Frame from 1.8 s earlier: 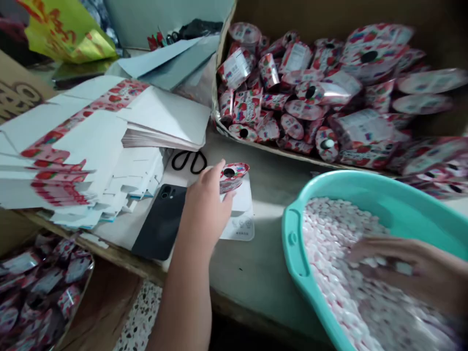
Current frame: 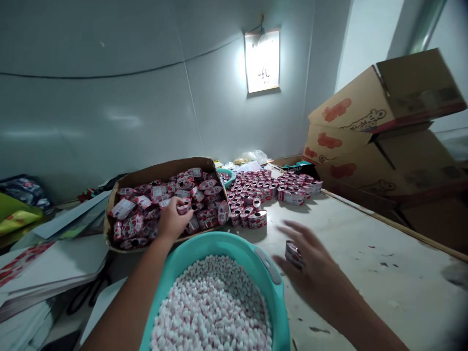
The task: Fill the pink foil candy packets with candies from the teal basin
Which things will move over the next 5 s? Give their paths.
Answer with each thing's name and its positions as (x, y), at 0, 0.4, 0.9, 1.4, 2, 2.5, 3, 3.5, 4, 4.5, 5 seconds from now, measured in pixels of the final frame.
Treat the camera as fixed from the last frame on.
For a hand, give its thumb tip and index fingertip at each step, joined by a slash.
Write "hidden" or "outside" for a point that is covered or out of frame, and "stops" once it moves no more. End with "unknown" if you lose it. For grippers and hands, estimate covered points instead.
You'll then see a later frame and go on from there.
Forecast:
pink strawberry-print candy packet: (184, 207) (177, 260) (184, 275) (180, 282) (178, 280) (182, 280) (184, 285) (176, 282) (179, 281) (180, 277) (179, 277)
handful of pale pink candies: hidden hidden (219, 328) (191, 269) (180, 270) (199, 291) (216, 312) (184, 271) (195, 274) (196, 264) (200, 266)
left hand: (192, 213)/(186, 207) (187, 275)/(179, 242) (184, 289)/(190, 262) (183, 296)/(188, 279) (183, 293)/(189, 273) (183, 295)/(188, 275) (181, 299)/(188, 279) (180, 296)/(183, 271) (182, 295)/(181, 274) (182, 291)/(180, 272) (179, 292)/(182, 272)
right hand: (278, 262)/(271, 237) outside/(198, 318) outside/(212, 326) (190, 289)/(187, 277) (176, 275)/(177, 265) outside/(214, 313) (219, 326)/(212, 314) (182, 290)/(176, 276) (189, 281)/(184, 286) (187, 270)/(182, 274) (194, 271)/(186, 277)

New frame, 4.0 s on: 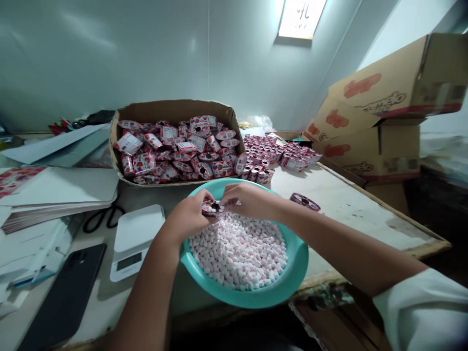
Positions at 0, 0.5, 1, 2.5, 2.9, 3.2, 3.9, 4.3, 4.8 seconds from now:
pink strawberry-print candy packet: (212, 209) (213, 205) (212, 205) (209, 199) (214, 208) (214, 209) (215, 205) (215, 205) (212, 208)
handful of pale pink candies: (230, 203) (232, 196) (232, 198) hidden (235, 203) (228, 199) (234, 193) (234, 194) (224, 200)
left hand: (217, 218)/(213, 204) (216, 215)/(212, 202) (213, 216)/(214, 203) (211, 208)/(205, 194) (211, 218)/(213, 207) (216, 217)/(215, 205) (217, 214)/(213, 203) (215, 212)/(213, 203) (212, 216)/(214, 206)
right hand: (225, 208)/(220, 211) (223, 199)/(218, 202) (226, 202)/(219, 206) (231, 229)/(227, 225) (233, 212)/(228, 210) (222, 209)/(217, 204) (228, 197)/(219, 195) (226, 201)/(224, 203) (217, 206)/(214, 197)

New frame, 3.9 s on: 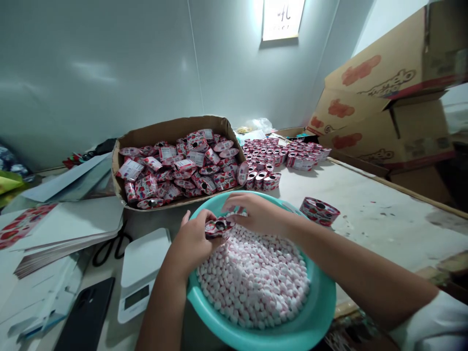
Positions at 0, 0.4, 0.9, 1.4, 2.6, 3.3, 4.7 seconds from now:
pink strawberry-print candy packet: (219, 227) (218, 227) (216, 231) (214, 228) (141, 246) (139, 248) (182, 231)
handful of pale pink candies: (237, 212) (238, 211) (228, 219) hidden hidden (231, 227) (231, 220)
left hand: (223, 236)/(217, 224) (220, 235)/(216, 224) (217, 239)/(218, 228) (221, 236)/(216, 224) (147, 248)/(139, 227) (99, 224)/(105, 214) (179, 234)/(187, 217)
right hand: (231, 216)/(222, 215) (230, 220)/(228, 223) (221, 227)/(218, 216) (218, 226)/(222, 225) unknown

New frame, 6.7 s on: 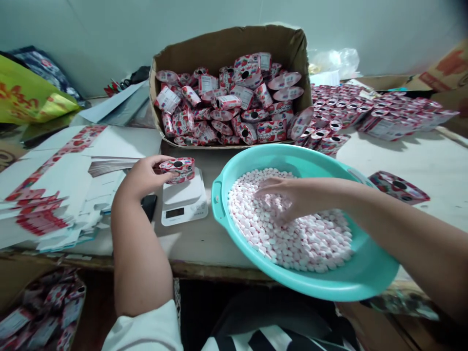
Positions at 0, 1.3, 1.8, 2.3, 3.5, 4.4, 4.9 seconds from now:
pink strawberry-print candy packet: (178, 170) (177, 174) (185, 162) (214, 156) (194, 156) (176, 178) (175, 180)
left hand: (179, 174)/(177, 162) (145, 144)/(146, 149) (191, 171)/(186, 160) (217, 163)/(213, 146) (199, 160)/(195, 147) (179, 180)/(174, 167) (159, 150)/(141, 138)
right hand: (277, 218)/(255, 196) (269, 191)/(265, 191) (273, 214)/(254, 199) unknown

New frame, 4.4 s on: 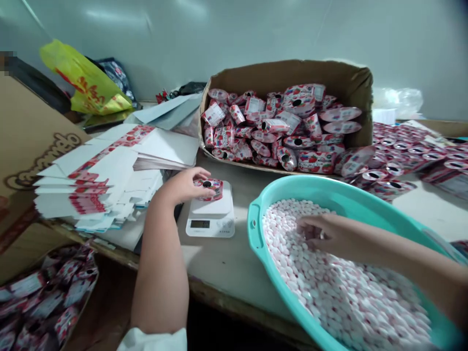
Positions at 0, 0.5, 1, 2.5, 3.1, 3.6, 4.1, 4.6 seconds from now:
pink strawberry-print candy packet: (210, 189) (209, 191) (209, 191) (265, 182) (250, 179) (209, 188) stops
left hand: (215, 193)/(211, 178) (202, 160)/(189, 146) (195, 161)/(191, 152) (261, 193)/(268, 178) (254, 191)/(254, 173) (215, 189)/(211, 176) (194, 153)/(196, 164) (202, 161)/(202, 159)

